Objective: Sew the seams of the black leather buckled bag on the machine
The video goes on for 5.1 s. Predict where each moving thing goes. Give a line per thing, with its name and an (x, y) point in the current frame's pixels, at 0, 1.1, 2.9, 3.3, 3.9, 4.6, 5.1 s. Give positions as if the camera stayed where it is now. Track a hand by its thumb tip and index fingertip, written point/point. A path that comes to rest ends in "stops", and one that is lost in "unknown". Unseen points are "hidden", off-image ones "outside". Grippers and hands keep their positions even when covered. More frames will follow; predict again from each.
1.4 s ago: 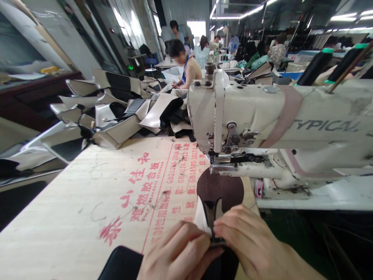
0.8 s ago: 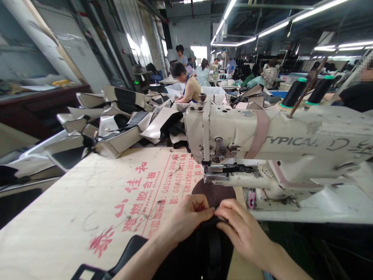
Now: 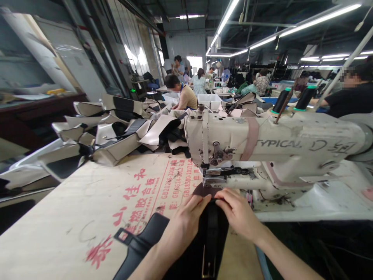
black and beige leather buckled bag: (189, 253) (182, 230) (152, 186) (155, 184) (159, 176) stops
left hand: (196, 214)/(213, 199) (200, 199)/(208, 194) (201, 194)/(198, 189) (203, 178)/(200, 178) (198, 174)/(198, 185) (198, 173)/(198, 185) (197, 173)/(198, 182)
right hand: (218, 202)/(215, 203) (215, 189)/(211, 192) (204, 178)/(198, 183) (203, 179)/(198, 184) (201, 180)/(198, 181) stops

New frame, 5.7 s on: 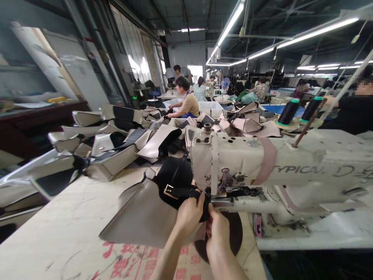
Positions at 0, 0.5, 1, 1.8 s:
right hand: (208, 202)/(205, 206) (211, 203)/(213, 219) (328, 222)/(328, 206) (315, 232)/(319, 217)

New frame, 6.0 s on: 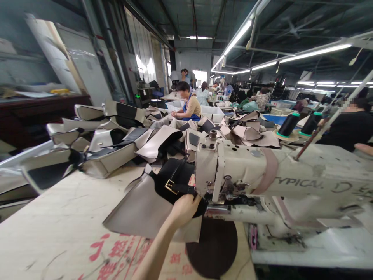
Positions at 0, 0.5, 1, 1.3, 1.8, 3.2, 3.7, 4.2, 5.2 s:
black and beige leather buckled bag: (160, 199) (155, 202) (90, 248) (91, 269) (79, 263) hidden hidden hidden outside
left hand: (196, 200)/(196, 204) (197, 211)/(197, 207) (138, 248)/(153, 225) (141, 258)/(156, 232) (127, 249)/(141, 225) unknown

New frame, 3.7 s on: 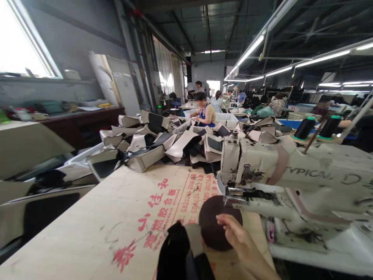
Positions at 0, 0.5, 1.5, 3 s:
black and beige leather buckled bag: hidden hidden (235, 253) (237, 263)

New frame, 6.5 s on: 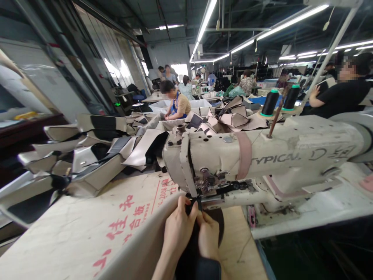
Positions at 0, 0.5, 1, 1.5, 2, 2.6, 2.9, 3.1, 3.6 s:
black and beige leather buckled bag: (163, 249) (162, 245) (161, 252) (162, 256) (162, 259) (170, 261) (168, 260) (167, 259) (165, 255)
left hand: (194, 202)/(190, 203) (192, 198)/(190, 200) (192, 199)/(190, 199) (193, 197)/(190, 200) (192, 196)/(190, 199) (193, 196)/(190, 199) (194, 197)/(191, 201) (194, 196)/(191, 201) (193, 193)/(191, 195)
right hand: (197, 209)/(191, 210) (198, 204)/(193, 207) (202, 201)/(200, 203) (204, 199)/(204, 197) (209, 205)/(207, 214) (305, 216)/(305, 200) (313, 206)/(313, 191) (311, 203)/(312, 188) (309, 204)/(313, 188)

